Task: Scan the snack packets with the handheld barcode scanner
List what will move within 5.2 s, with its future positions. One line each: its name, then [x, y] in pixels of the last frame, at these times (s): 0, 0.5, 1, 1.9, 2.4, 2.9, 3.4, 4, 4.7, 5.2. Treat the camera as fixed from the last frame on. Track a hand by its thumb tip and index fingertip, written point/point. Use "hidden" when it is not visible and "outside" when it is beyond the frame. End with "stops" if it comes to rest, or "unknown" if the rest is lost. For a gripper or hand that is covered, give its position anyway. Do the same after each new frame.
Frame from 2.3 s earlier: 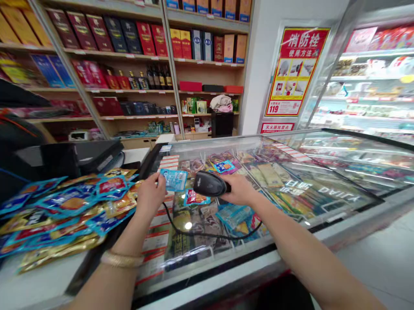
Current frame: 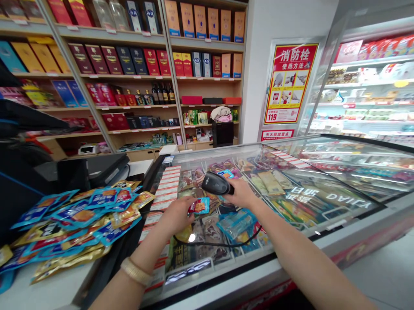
black handheld barcode scanner: [217, 184] [218, 184] [213, 191] [213, 191] [213, 190] [220, 184] [221, 181] [229, 170] [225, 173] [218, 185]
small blue snack packet: [200, 206] [183, 189] [178, 190] [179, 190] [177, 190] [119, 197] [113, 210] stops
small blue snack packet: hidden hidden hidden hidden hidden hidden [213, 187] [213, 187] [204, 184] [183, 196]
left hand: [191, 216]/[200, 202] [182, 197]/[181, 193] [176, 193]/[177, 193] [176, 193]/[177, 193] [176, 193]/[176, 193] [112, 196]/[119, 191] [94, 227]/[116, 213] [203, 189]/[203, 185] [203, 190]/[205, 189] [181, 191]/[186, 188]
right hand: [220, 196]/[220, 188] [222, 196]/[221, 190] [221, 201]/[216, 193] [221, 201]/[215, 193] [221, 201]/[218, 194] [225, 195]/[222, 190] [227, 192]/[223, 186] [233, 181]/[232, 176] [231, 184]/[230, 179] [223, 195]/[222, 190]

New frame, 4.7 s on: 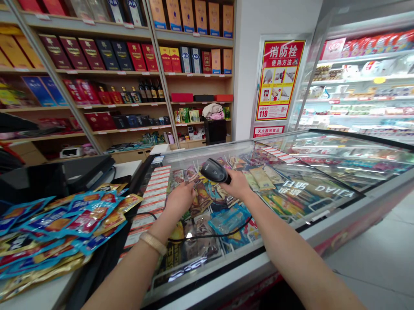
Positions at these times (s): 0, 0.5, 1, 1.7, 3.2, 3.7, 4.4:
black handheld barcode scanner: [215, 171] [207, 184] [202, 195] [200, 198] [214, 177] [225, 164] [222, 166]
small blue snack packet: [194, 184] [171, 198] [171, 199] [171, 200] [66, 203] hidden hidden
small blue snack packet: [213, 175] [213, 175] [213, 175] [213, 175] [213, 175] [213, 175] [205, 179]
left hand: [193, 190]/[195, 189] [169, 193]/[175, 189] [167, 195]/[175, 188] [167, 196]/[177, 190] [69, 209]/[74, 190] [204, 180]/[202, 171] [200, 183]/[202, 178]
right hand: [221, 183]/[220, 178] [213, 194]/[212, 189] [211, 203]/[208, 198] [210, 207]/[208, 200] [220, 187]/[217, 181] [227, 174]/[228, 166] [224, 176]/[226, 169]

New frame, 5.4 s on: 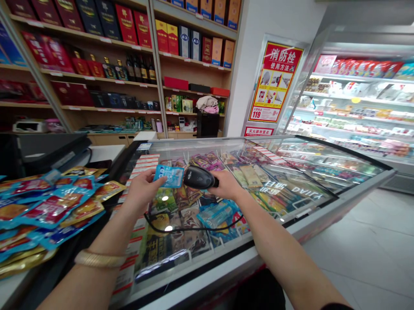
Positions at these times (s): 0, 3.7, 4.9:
black handheld barcode scanner: [200, 178] [208, 166] [194, 185]
small blue snack packet: [169, 177] [99, 169] [159, 184]
left hand: [171, 177]/[166, 173] [87, 177]/[83, 168] [157, 185]/[151, 176]
right hand: [206, 189]/[203, 181] [214, 178]/[213, 171] [203, 194]/[202, 189]

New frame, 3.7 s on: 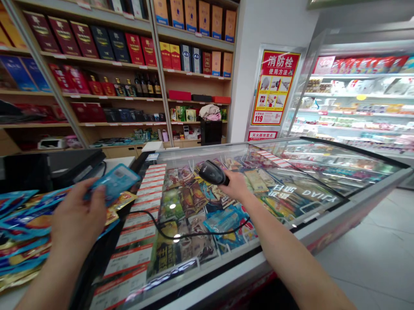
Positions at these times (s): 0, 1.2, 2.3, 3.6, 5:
black handheld barcode scanner: [213, 173] [200, 192] [216, 171] [212, 177] [201, 191]
small blue snack packet: [116, 182] [168, 193] [211, 180] stops
small blue snack packet: hidden hidden hidden [95, 177] [169, 195]
left hand: [105, 189]/[102, 180] [166, 193]/[160, 185] [193, 188]/[194, 179] [85, 185]/[84, 191] [162, 195]/[163, 198]
right hand: [219, 185]/[217, 178] [209, 201]/[208, 195] [221, 181]/[220, 175] [218, 188]/[216, 182] [208, 202]/[204, 193]

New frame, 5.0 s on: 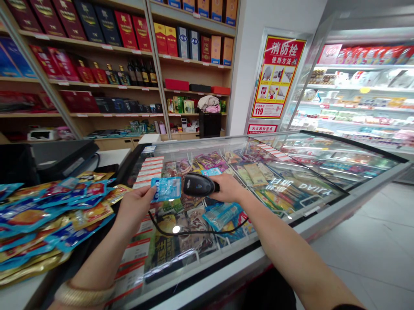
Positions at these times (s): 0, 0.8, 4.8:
black handheld barcode scanner: [199, 184] [233, 160] [227, 161]
small blue snack packet: [166, 189] [205, 187] [205, 187]
left hand: [158, 188]/[159, 192] [187, 184]/[190, 182] [196, 180]/[194, 168]
right hand: [207, 195]/[203, 186] [235, 169]/[237, 165] [230, 171]/[231, 166]

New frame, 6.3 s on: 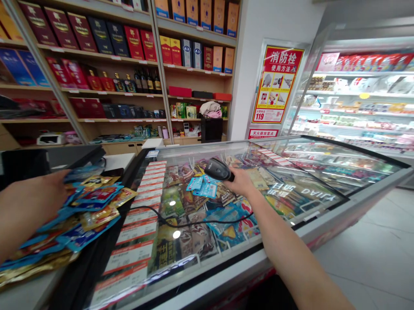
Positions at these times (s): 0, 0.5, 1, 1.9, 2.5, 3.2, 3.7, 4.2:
black handheld barcode scanner: [219, 171] [210, 177] [203, 188] [211, 176] [227, 166] [223, 168] [210, 177] [204, 185]
small blue snack packet: [96, 197] [96, 197] [96, 197] [96, 197] [96, 197] [109, 189] [94, 182] [157, 190]
right hand: [223, 181]/[222, 177] [217, 188]/[214, 182] [211, 197]/[210, 192] [218, 188]/[215, 181] [231, 176]/[231, 170] [227, 178]/[227, 171] [217, 187]/[214, 181] [211, 195]/[210, 190]

